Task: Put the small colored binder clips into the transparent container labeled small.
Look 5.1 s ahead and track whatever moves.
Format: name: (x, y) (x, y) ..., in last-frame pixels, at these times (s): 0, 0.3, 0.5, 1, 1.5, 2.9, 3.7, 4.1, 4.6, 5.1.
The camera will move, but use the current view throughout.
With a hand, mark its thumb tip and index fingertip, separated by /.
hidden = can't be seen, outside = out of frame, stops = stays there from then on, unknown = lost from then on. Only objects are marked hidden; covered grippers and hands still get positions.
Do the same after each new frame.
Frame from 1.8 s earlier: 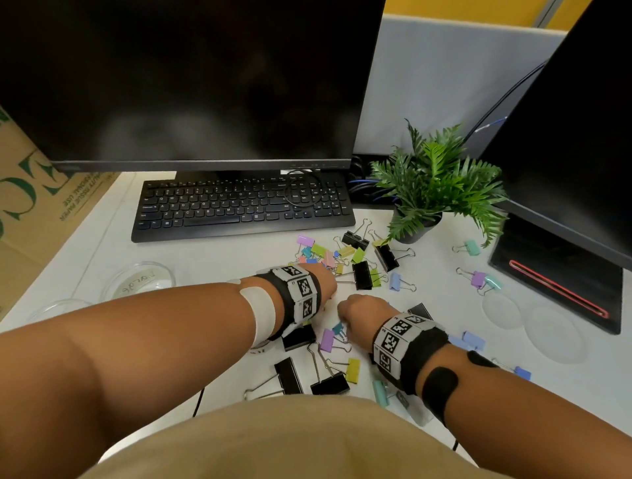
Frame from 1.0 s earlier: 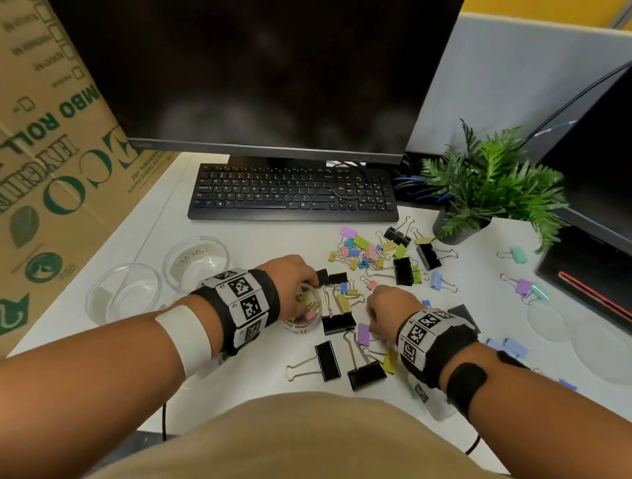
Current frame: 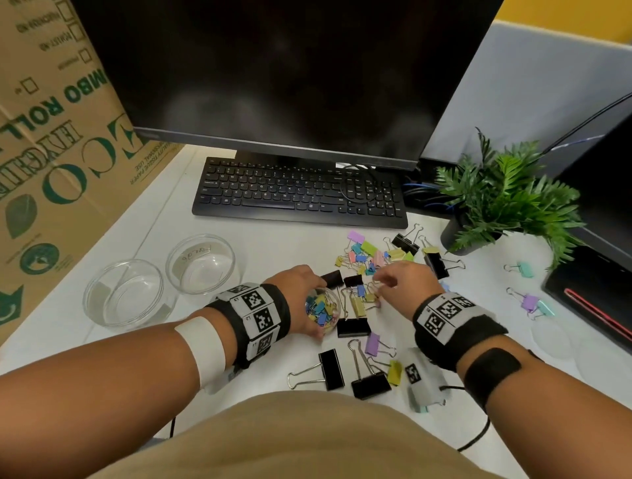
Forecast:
small clear container of colored clips: (321, 309) (324, 306) (324, 305) (324, 306) (323, 305) (322, 304) (316, 280) stops
left hand: (329, 333)/(326, 280) (331, 328)/(329, 276) (330, 329)/(328, 276) (331, 329)/(328, 276) (330, 329)/(327, 276) (329, 328)/(326, 275) (322, 298)/(315, 253) stops
right hand: (380, 282)/(370, 274) (382, 297)/(375, 283) (369, 291)/(369, 286) (371, 294)/(366, 283) (374, 303)/(375, 298) (355, 296)/(357, 295) (365, 275)/(359, 264) (370, 264)/(365, 266) (351, 264)/(350, 259) (362, 272)/(355, 261)

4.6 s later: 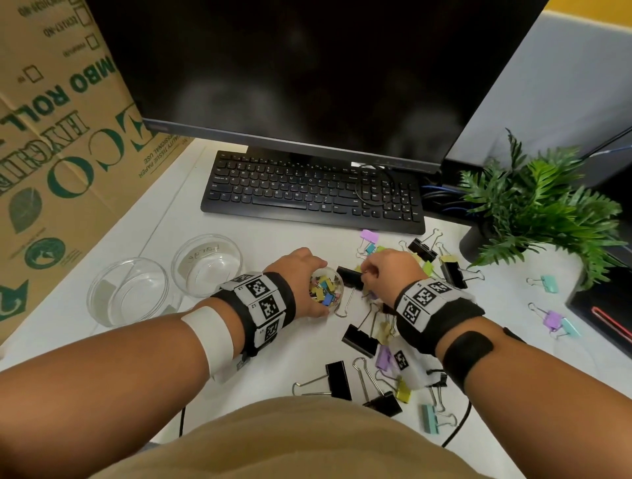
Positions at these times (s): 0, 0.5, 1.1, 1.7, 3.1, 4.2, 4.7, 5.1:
small blue binder clip: hidden hidden (380, 307) (380, 307) (380, 307) (361, 315) (345, 293) (330, 271)
right hand: (363, 271)/(362, 266) (374, 280)/(368, 267) (377, 270)/(375, 267) (375, 304)/(380, 287) (367, 270)/(364, 266) (362, 306)/(362, 304) (364, 309)/(363, 308) (337, 268)/(327, 265)

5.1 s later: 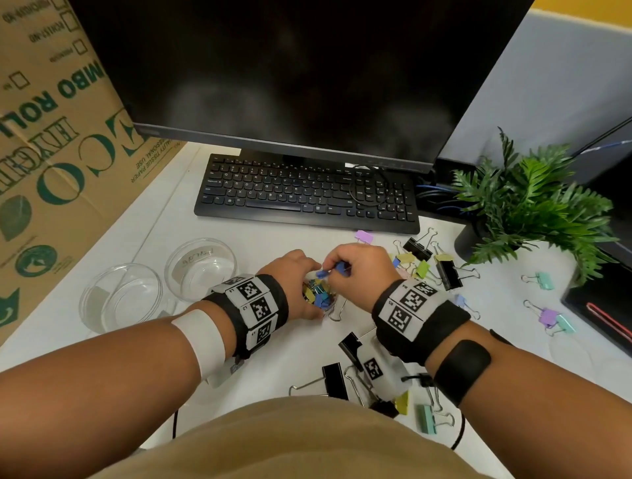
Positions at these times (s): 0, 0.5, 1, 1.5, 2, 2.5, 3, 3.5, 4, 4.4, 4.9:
small clear container of colored clips: (318, 293) (322, 273) (328, 264) stops
small yellow binder clip: hidden hidden (359, 276) (360, 280) hidden hidden hidden (354, 249) hidden hidden hidden
left hand: (326, 311)/(319, 267) (325, 287)/(320, 241) (331, 277)/(326, 232) (332, 278)/(326, 232) stops
right hand: (332, 270)/(322, 267) (371, 260)/(358, 247) (359, 276)/(357, 261) (362, 277)/(358, 269) (370, 284)/(363, 275) (369, 290)/(364, 282) (375, 292)/(366, 283) (346, 248)/(339, 239) (363, 256)/(354, 247) (367, 250)/(358, 237) (410, 280)/(404, 276)

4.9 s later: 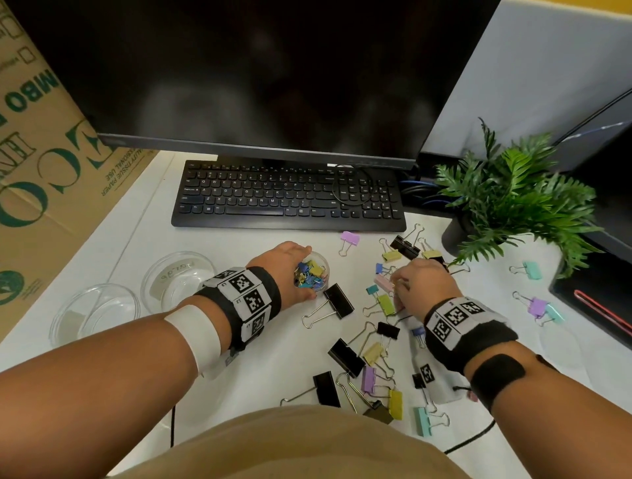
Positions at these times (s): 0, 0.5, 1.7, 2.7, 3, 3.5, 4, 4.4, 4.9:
small teal binder clip: (372, 289) (372, 289) hidden hidden (359, 272) hidden hidden hidden hidden
right hand: (399, 280)/(392, 276) (394, 293)/(390, 280) (360, 289)/(356, 281) (375, 268)/(370, 259) (365, 267)/(365, 271) (389, 252)/(382, 250) (374, 272)/(371, 263) (370, 274)/(373, 264) (316, 273)/(318, 259)

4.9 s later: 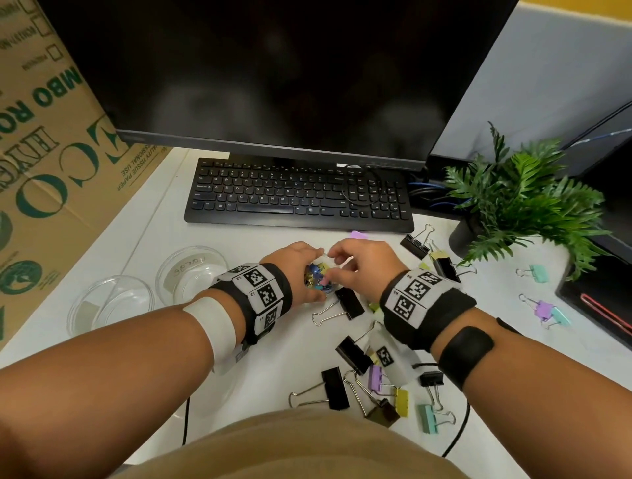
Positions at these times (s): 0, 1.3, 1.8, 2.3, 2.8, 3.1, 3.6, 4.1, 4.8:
small clear container of colored clips: (319, 275) (322, 307) (323, 306) (314, 266) (317, 267) (329, 282) (341, 297) (340, 301) (342, 302)
small blue binder clip: hidden hidden hidden (424, 330) (414, 329) (422, 323) (419, 325) (383, 314) (330, 297)
left hand: (328, 293)/(321, 244) (328, 325)/(322, 272) (328, 324)/(322, 271) (320, 282)/(305, 239) (322, 283)/(310, 236) (333, 299)/(324, 249) (347, 319)/(339, 265) (345, 330)/(338, 271) (349, 330)/(337, 274)
right hand: (326, 270)/(328, 257) (377, 289)/(377, 288) (366, 292)/(363, 275) (474, 342)/(461, 328) (421, 325)/(432, 320) (424, 325)/(424, 308) (416, 325)/(414, 319) (415, 319)/(416, 317) (391, 274)/(381, 266)

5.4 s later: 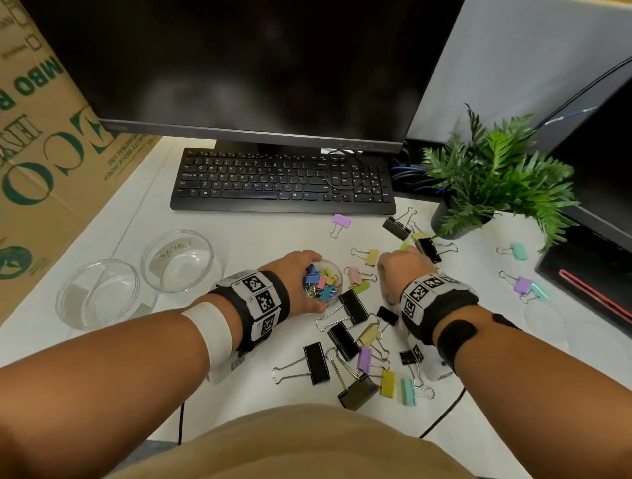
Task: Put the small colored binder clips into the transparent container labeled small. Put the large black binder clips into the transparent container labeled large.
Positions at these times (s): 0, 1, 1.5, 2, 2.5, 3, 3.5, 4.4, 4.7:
small clear container of colored clips: (322, 282) (315, 284) (258, 260) (228, 243) (235, 234) stops
large clear labeled container: (177, 261) (177, 261) (180, 265) (176, 268) (212, 276) (345, 277) (418, 282) (334, 258) (313, 274)
large black binder clip: (317, 362) (317, 362) (317, 362) (317, 362) (317, 362) (317, 362) (321, 367) (312, 335) (318, 265)
left hand: (328, 307)/(319, 256) (304, 304)/(292, 232) (207, 277)/(190, 220) (197, 290)/(177, 220) (230, 306)/(228, 226) (349, 312)/(350, 226) (317, 399)/(326, 347) (313, 351)/(322, 325) (318, 283)/(328, 252)
right hand: (390, 283)/(383, 266) (311, 309)/(312, 265) (275, 261)/(266, 243) (232, 244)/(244, 230) (289, 249)/(287, 236) (349, 316)/(354, 298) (423, 318)/(434, 303) (350, 286)/(352, 270) (329, 292)/(325, 268)

